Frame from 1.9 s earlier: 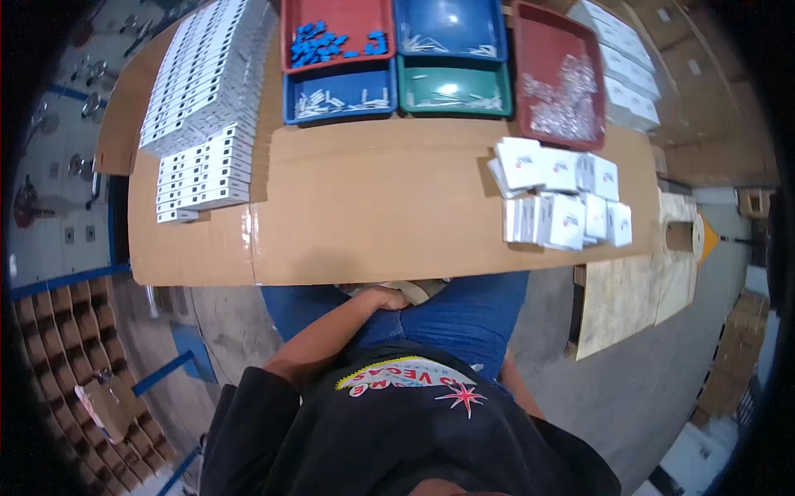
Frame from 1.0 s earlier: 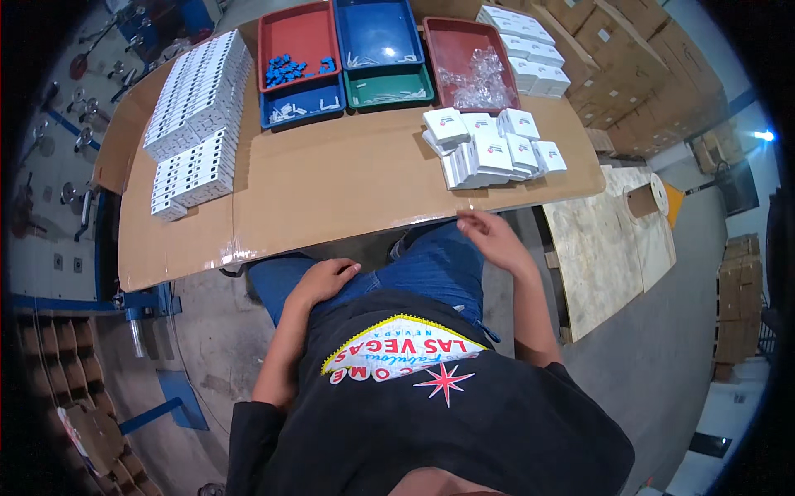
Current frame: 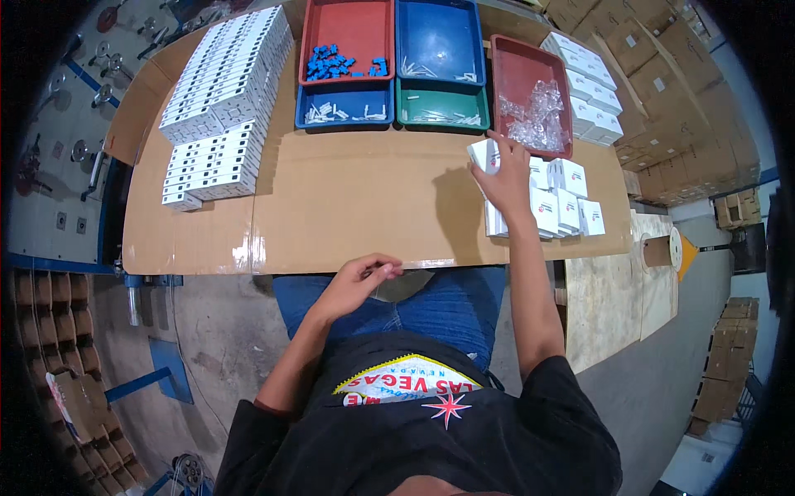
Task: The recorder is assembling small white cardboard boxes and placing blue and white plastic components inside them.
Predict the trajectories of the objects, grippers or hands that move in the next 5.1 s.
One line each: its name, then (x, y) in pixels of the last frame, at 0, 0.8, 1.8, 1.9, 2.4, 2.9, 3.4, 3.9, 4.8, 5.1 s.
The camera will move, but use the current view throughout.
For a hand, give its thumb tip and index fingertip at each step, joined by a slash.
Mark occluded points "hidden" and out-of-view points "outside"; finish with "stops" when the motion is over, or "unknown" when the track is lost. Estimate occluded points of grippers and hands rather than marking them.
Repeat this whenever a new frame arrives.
white box lid with logo: (486, 154) (415, 247) (410, 244) (408, 246) (401, 245) (399, 245) (397, 247) (396, 244) (397, 236) (403, 236)
white box base: (482, 157) (409, 252) (407, 248) (405, 251) (398, 249) (395, 249) (393, 250) (392, 248) (394, 238) (401, 237)
left hand: (389, 269)/(399, 267) (387, 217)/(421, 231) (385, 224)/(425, 231) (387, 231)/(419, 229) (382, 234)/(413, 229) (382, 235)/(411, 233) (383, 236)/(411, 234) (382, 233)/(408, 230) (392, 254)/(393, 214) (402, 266)/(395, 212)
right hand: (476, 168)/(495, 136) (408, 275)/(410, 216) (402, 266)/(399, 225) (398, 268)/(397, 230) (391, 263)/(390, 228) (388, 264)/(392, 230) (389, 262)/(391, 232) (394, 257)/(391, 227) (399, 246)/(403, 210) (392, 260)/(405, 211)

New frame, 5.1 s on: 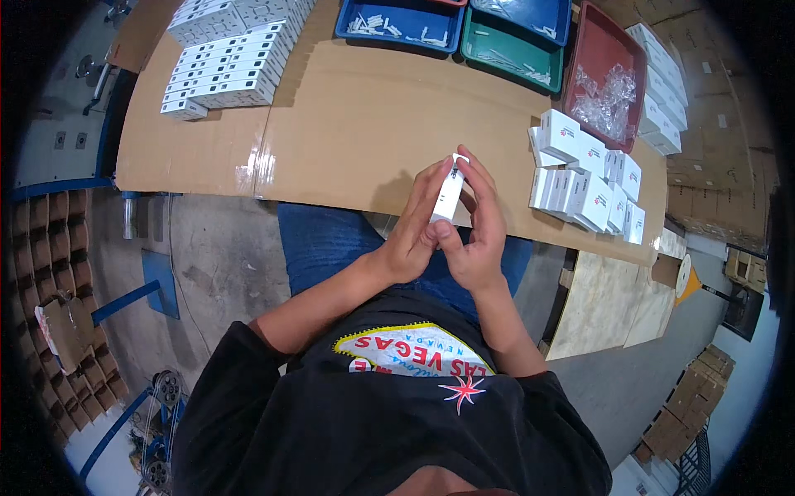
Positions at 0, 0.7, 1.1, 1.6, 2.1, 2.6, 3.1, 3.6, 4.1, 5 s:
white box lid with logo: (450, 191) (455, 211) (453, 214) (451, 215) (461, 197) (456, 199) (441, 220) (456, 173) (432, 182) (453, 195)
white box base: (445, 191) (449, 214) (447, 217) (444, 218) (451, 199) (448, 202) (437, 226) (451, 180) (425, 186) (447, 198)
left hand: (442, 230)/(444, 159) (445, 274)/(446, 177) (447, 277)/(442, 187) unknown
right hand: (432, 219)/(458, 162) (455, 256)/(450, 184) (462, 259)/(449, 188) (469, 252)/(448, 187) (484, 215)/(468, 157) (443, 227)/(462, 168) (461, 253)/(450, 194) (462, 206)/(469, 167) (428, 230)/(440, 171) (439, 242)/(439, 176)

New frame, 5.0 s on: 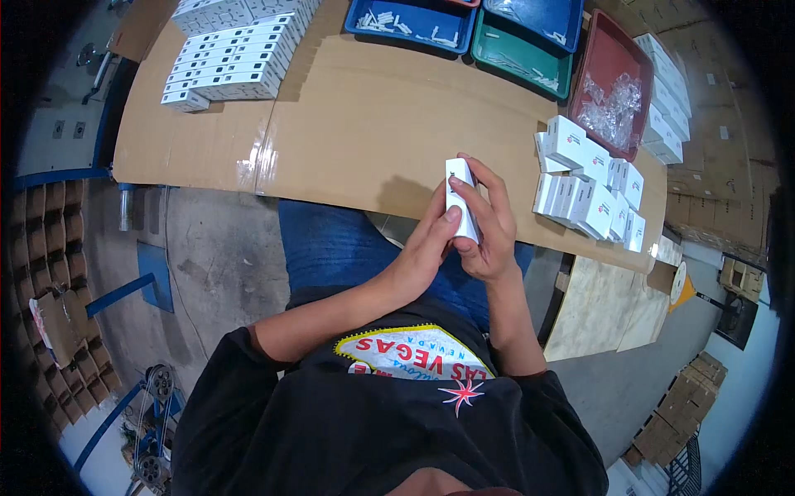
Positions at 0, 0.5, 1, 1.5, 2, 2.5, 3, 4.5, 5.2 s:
white box lid with logo: (462, 200) (462, 206) (462, 209) (456, 208) (457, 216) (412, 173) (400, 179) (463, 184) (459, 190)
white box base: (456, 202) (457, 207) (457, 210) (452, 210) (452, 221) (411, 187) (392, 185) (458, 186) (454, 193)
left hand: (453, 206)/(460, 176) (459, 219)/(468, 194) (460, 220)/(467, 196) (456, 221)/(465, 196) (448, 224)/(465, 207) (377, 174)/(424, 161) (365, 195)/(403, 151) (458, 237)/(448, 161) (458, 243)/(451, 169)
right hand: (448, 247)/(450, 179) (458, 249)/(449, 193) (461, 245)/(450, 194) (464, 248)/(447, 196) (472, 249)/(452, 203) (535, 227)/(533, 217) (544, 231)/(531, 255) (443, 204)/(466, 162) (459, 207)/(458, 168)

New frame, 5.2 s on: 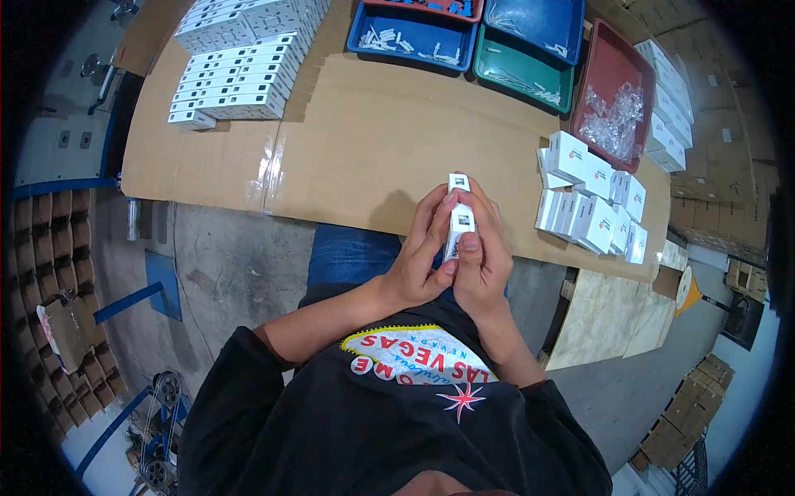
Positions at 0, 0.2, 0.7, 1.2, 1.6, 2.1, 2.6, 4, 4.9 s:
white box lid with logo: (461, 215) (461, 216) (461, 220) (456, 225) (426, 208) (435, 227) (444, 228) (439, 221) (434, 211)
white box base: (456, 218) (456, 220) (456, 223) (447, 225) (424, 213) (432, 235) (439, 236) (434, 238) (429, 232)
left hand: (460, 265)/(453, 193) (460, 267)/(454, 195) (460, 265)/(454, 198) (445, 238)/(443, 180) (368, 175)/(446, 186) (387, 180)/(456, 204) (407, 193)/(457, 198) (409, 193)/(457, 200) (399, 187)/(450, 193)
right hand: (460, 233)/(460, 193) (463, 233)/(460, 197) (469, 234)/(458, 201) (471, 225)/(462, 184) (506, 214)/(494, 222) (444, 243)/(438, 197) (430, 254)/(431, 202) (455, 226)/(448, 187) (443, 238)/(436, 206)

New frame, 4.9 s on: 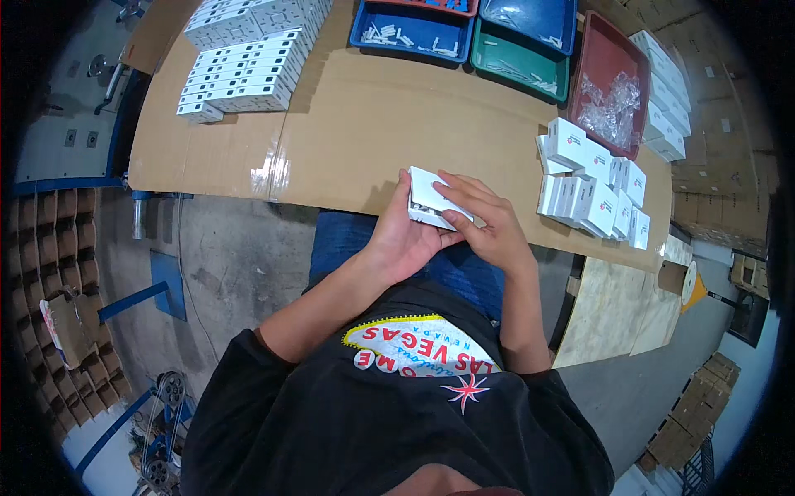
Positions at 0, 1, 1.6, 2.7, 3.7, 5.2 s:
white box lid with logo: (435, 193) (431, 184) (429, 182) (477, 176) (467, 150) (474, 150)
white box base: (431, 213) (430, 207) (420, 186) (399, 176) (406, 136) (407, 134)
left hand: (401, 170)/(451, 176) (406, 166)/(452, 170) (427, 198)/(417, 146) (382, 170)/(389, 141) (403, 165)/(379, 122) (400, 165)/(378, 122)
right hand: (445, 219)/(437, 187) (450, 204)/(443, 181) (419, 212)/(435, 150) (486, 176)/(488, 144) (465, 174)/(475, 155) (591, 97)/(597, 98)

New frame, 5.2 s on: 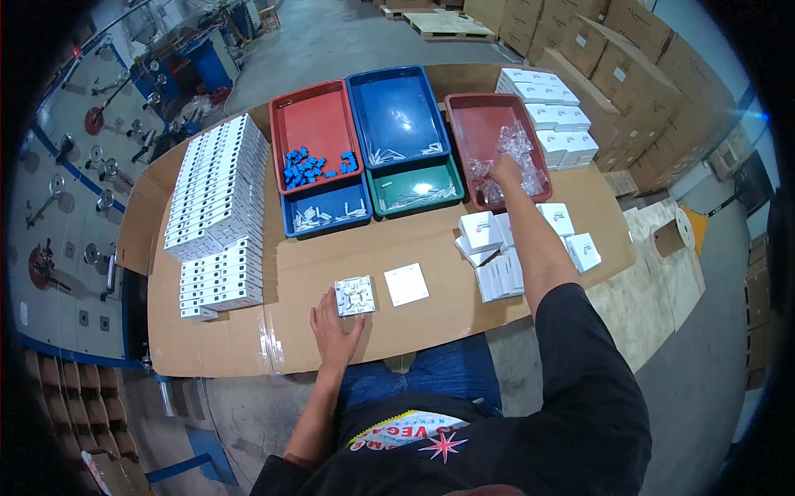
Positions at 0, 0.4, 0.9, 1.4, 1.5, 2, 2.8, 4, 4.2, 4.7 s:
small clear plastic bag: hidden (496, 139) (404, 285) (397, 303) (396, 303) (397, 309) (381, 311) (354, 311) stops
left hand: (362, 317)/(330, 291) (343, 314)/(319, 297) (392, 284)/(391, 275) (384, 300)/(384, 298) (381, 299)/(382, 297) (400, 319)/(381, 284) (389, 319)/(378, 299) (362, 316)/(345, 299) stops
right hand: (492, 166)/(498, 161) (499, 149)/(504, 146) (422, 283)/(425, 281) (405, 306)/(410, 301) (406, 306)/(410, 303) (404, 305)/(408, 304) (402, 306)/(391, 305) (382, 272)/(379, 267) (370, 302)/(371, 297) (356, 311)/(357, 311)

